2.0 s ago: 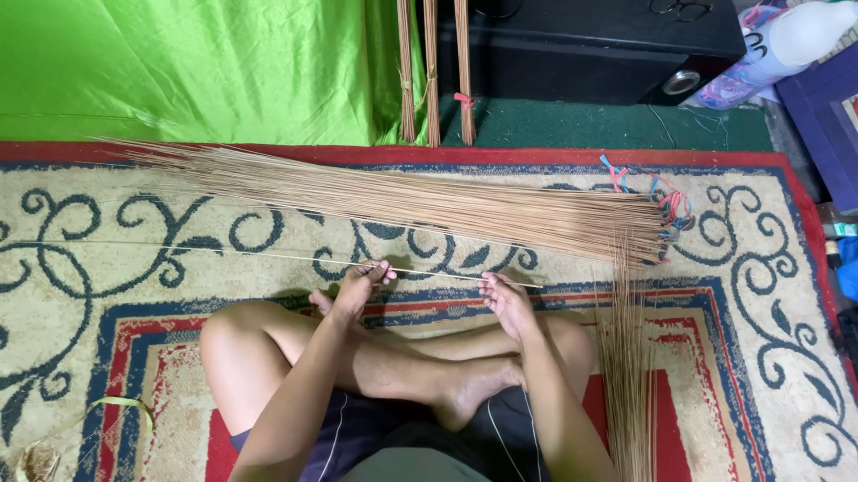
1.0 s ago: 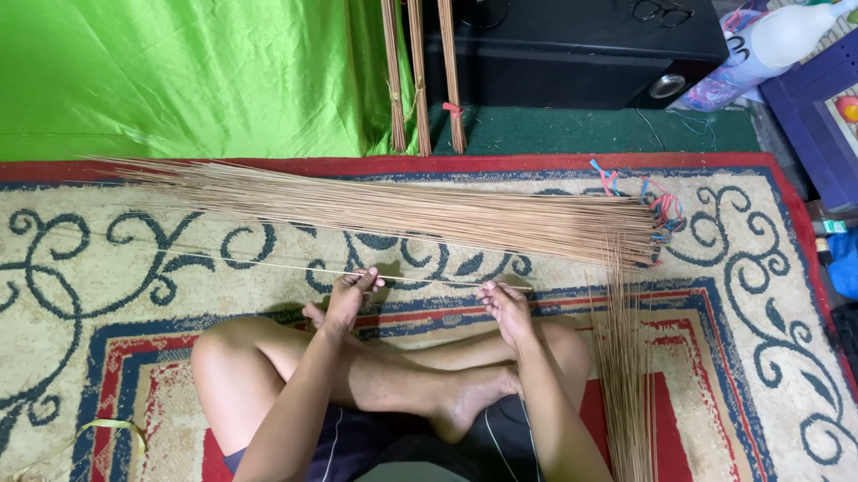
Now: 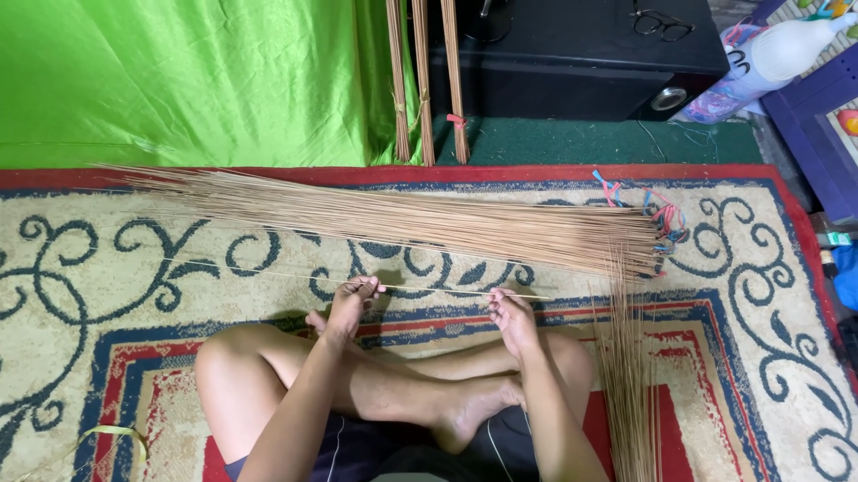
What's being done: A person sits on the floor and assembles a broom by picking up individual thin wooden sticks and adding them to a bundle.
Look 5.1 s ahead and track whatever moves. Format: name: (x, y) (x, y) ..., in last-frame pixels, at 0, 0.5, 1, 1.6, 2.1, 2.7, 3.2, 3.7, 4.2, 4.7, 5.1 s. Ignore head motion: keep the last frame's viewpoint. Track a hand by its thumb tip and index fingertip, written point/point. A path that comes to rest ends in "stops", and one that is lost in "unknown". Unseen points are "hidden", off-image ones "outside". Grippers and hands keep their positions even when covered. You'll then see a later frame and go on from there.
thin wooden stick: (314, 278) (328, 280) (340, 283) (345, 283) (350, 281) (352, 280) (360, 283) (370, 285) (379, 286) (392, 282) (403, 299)

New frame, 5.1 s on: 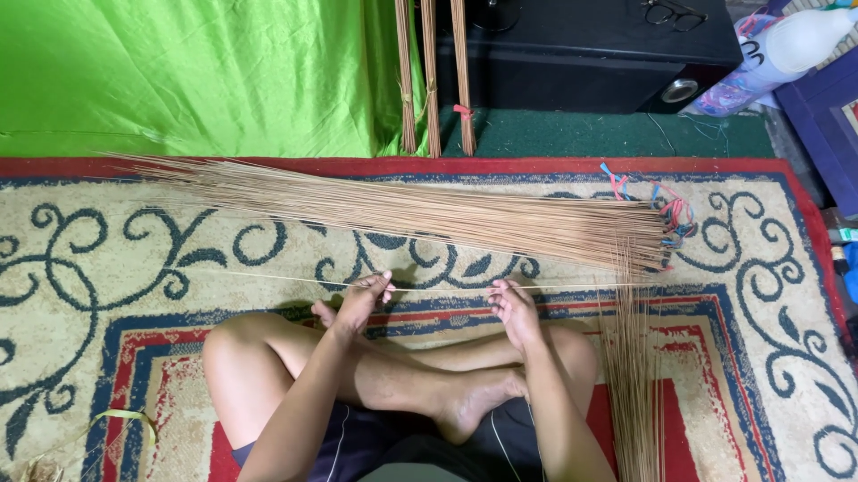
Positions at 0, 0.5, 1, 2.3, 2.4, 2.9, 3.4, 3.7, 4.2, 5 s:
thin wooden stick: (408, 289) (415, 286) (431, 280) (460, 288) (462, 288) (479, 288) (496, 289) (496, 287) (485, 286) (473, 285)
left hand: (388, 271)/(393, 287) (390, 271)/(396, 278) (381, 270)/(389, 276) (383, 275)/(390, 282) (386, 277)/(393, 285) (376, 271)/(385, 279) (375, 268)/(388, 278) (366, 264)/(378, 270) stops

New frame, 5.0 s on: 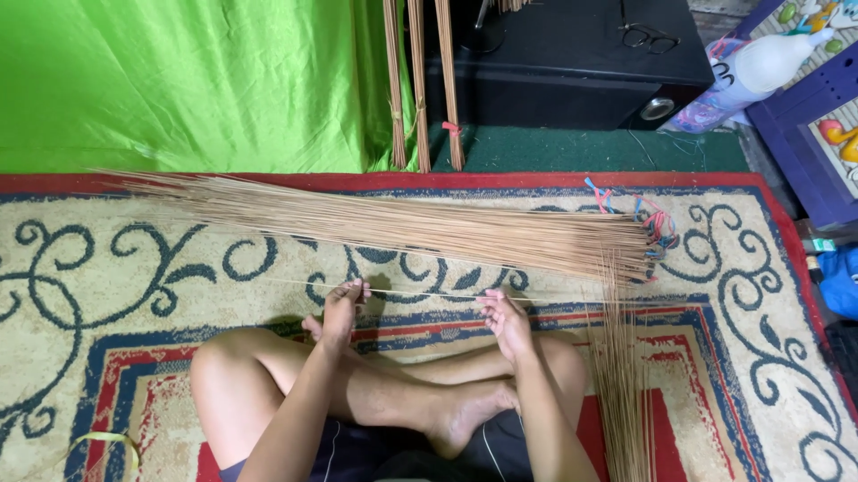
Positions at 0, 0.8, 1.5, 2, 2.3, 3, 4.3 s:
thin wooden stick: (463, 297) (446, 296) (430, 294) (421, 293) (416, 294) (404, 298) (388, 294)

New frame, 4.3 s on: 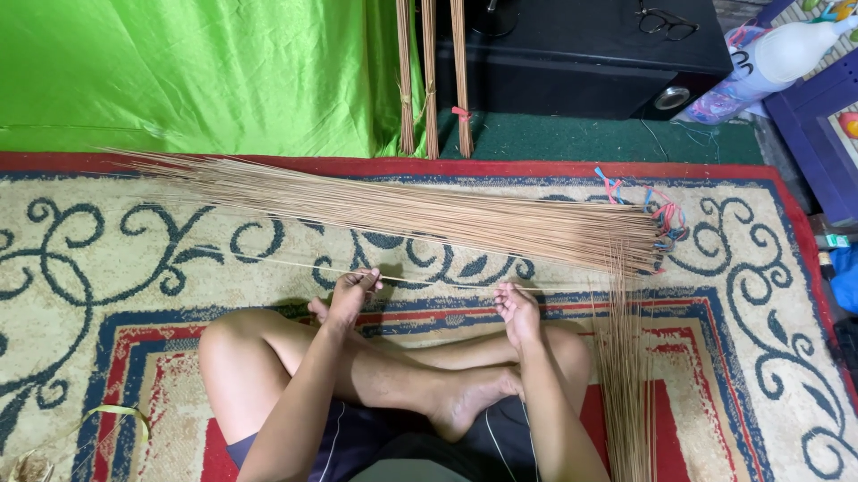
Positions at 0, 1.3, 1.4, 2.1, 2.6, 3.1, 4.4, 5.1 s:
thin wooden stick: (395, 278) (368, 274) (367, 271) (354, 269) (344, 268) (335, 267) (314, 268) (299, 268)
right hand: (509, 283)/(500, 283) (504, 283)/(496, 284) (505, 282)/(497, 281) (510, 278)/(495, 280) (512, 280)/(502, 285) (509, 280)/(496, 281) (503, 283)/(493, 281) (492, 286)/(481, 282)

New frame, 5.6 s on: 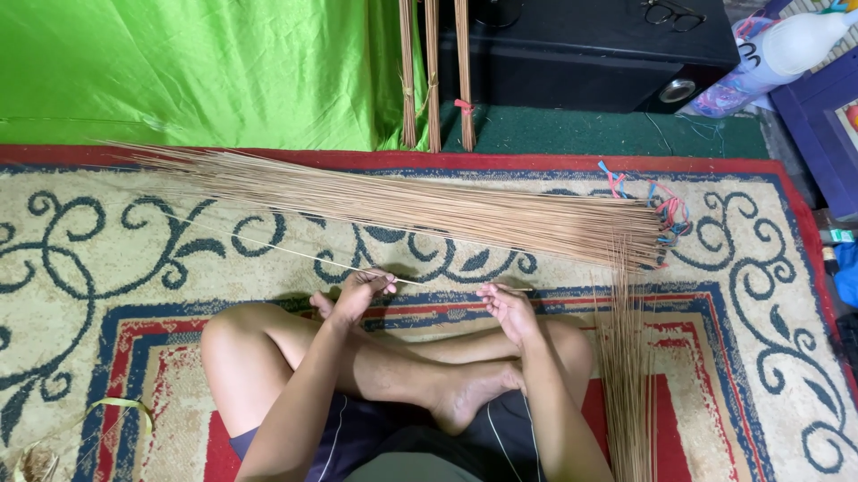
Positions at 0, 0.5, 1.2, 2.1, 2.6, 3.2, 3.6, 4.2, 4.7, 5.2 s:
thin wooden stick: (298, 253) (302, 261) (308, 265) (318, 263) (328, 265) (342, 267) (349, 259) (356, 270) (370, 268) (380, 271)
left hand: (393, 277)/(397, 279) (386, 267)/(391, 274) (385, 267)/(388, 276) (376, 260)/(381, 266) (389, 267)/(393, 274) (390, 268)/(394, 274) (387, 264)/(392, 275) (372, 256)/(384, 273) (372, 253)/(387, 267) (384, 263)/(395, 272)
right hand: (491, 285)/(483, 283) (502, 279)/(497, 279) (504, 277)/(496, 277) (522, 276)/(513, 275) (506, 279)/(496, 279) (508, 277)/(502, 277) (507, 277)/(501, 278) (506, 277)/(497, 278) (499, 276)/(494, 277) (499, 280)/(497, 279)

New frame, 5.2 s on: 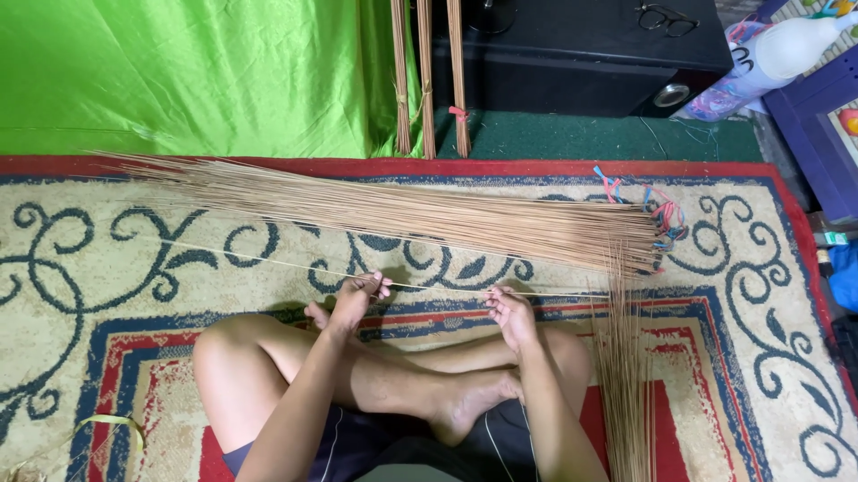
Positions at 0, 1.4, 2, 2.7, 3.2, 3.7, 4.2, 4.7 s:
thin wooden stick: (375, 281) (394, 285) (411, 279) (430, 285) (443, 293) (460, 290) (482, 284) (483, 286)
left hand: (379, 273)/(390, 282) (377, 270)/(385, 279) (364, 264)/(377, 271) (376, 269)/(388, 277) (379, 271)/(388, 281) (377, 272)/(387, 282) (359, 263)/(375, 270) (365, 265)/(377, 274)
right hand: (496, 288)/(494, 287) (502, 285)/(495, 285) (505, 285)/(500, 283) (502, 284)/(493, 283) (504, 286)/(497, 287) (505, 285)/(495, 286) (513, 284)/(502, 281) (503, 285)/(494, 283)

